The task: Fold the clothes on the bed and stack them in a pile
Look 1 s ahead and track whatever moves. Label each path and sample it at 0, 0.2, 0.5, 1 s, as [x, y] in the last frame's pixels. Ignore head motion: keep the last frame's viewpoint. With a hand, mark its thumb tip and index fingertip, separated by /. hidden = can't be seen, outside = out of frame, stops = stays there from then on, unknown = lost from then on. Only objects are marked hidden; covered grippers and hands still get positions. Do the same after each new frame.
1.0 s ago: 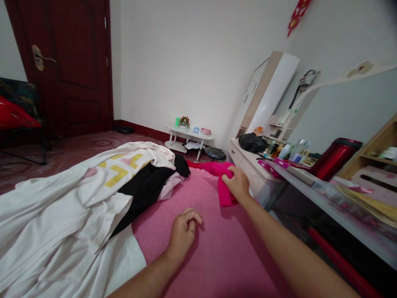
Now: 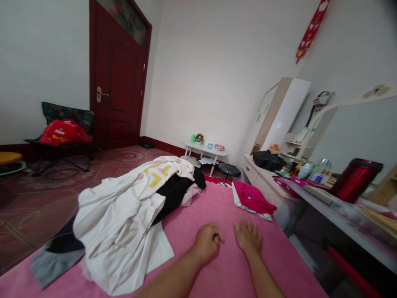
white T-shirt with yellow and pink print: [127, 203] [127, 203] [127, 203] [136, 202]
left hand: [214, 239]/[225, 242] [216, 244]/[225, 247] [226, 273]/[230, 258] [146, 191]/[148, 174]
right hand: [237, 223]/[244, 219] [235, 233]/[242, 226] stops

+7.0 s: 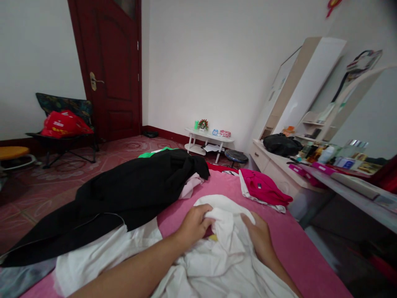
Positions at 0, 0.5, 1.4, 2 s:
white T-shirt with yellow and pink print: [223, 252] [223, 252] [223, 252] [216, 236]
left hand: [211, 220]/[213, 218] [198, 196]/[199, 194] [189, 190]/[187, 176] [194, 198]/[199, 187]

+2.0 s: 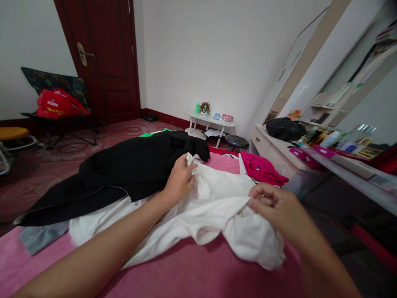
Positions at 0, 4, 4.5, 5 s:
white T-shirt with yellow and pink print: [214, 207] hidden [229, 202] [222, 183]

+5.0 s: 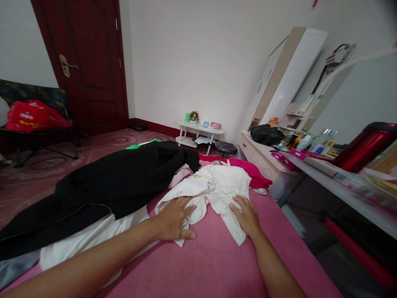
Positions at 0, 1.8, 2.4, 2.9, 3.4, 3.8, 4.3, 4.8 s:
white T-shirt with yellow and pink print: [211, 190] [198, 265] [195, 270] [201, 229] [203, 230] [197, 230] [204, 231] [205, 229]
left hand: [194, 235]/[197, 208] [160, 192]/[158, 188] [165, 200]/[176, 207] [181, 175]/[184, 169] stops

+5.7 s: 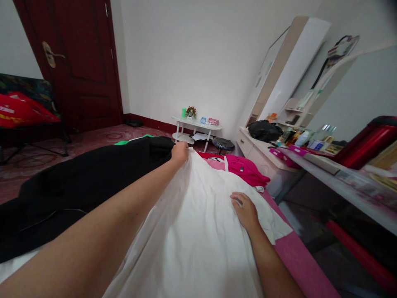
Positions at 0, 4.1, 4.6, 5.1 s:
white T-shirt with yellow and pink print: [202, 228] [175, 251] [192, 262] [215, 237]
right hand: [235, 201]/[231, 198] [185, 177]/[183, 176] [205, 157]/[205, 156] [224, 178]/[224, 190]

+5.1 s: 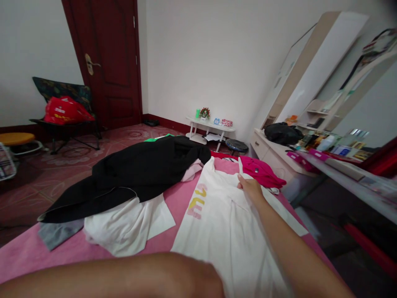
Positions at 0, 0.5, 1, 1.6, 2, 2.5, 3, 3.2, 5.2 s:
white T-shirt with yellow and pink print: [230, 228] [228, 224] [229, 217] [225, 215] [224, 219] [220, 226] [221, 242] [225, 234] [228, 230]
right hand: [240, 176]/[239, 187] [236, 189]/[235, 188] [243, 191]/[242, 188] [215, 173]/[218, 173] [207, 174]/[207, 167] [206, 174]/[207, 172] [197, 200]/[196, 200] outside/[164, 273] unknown

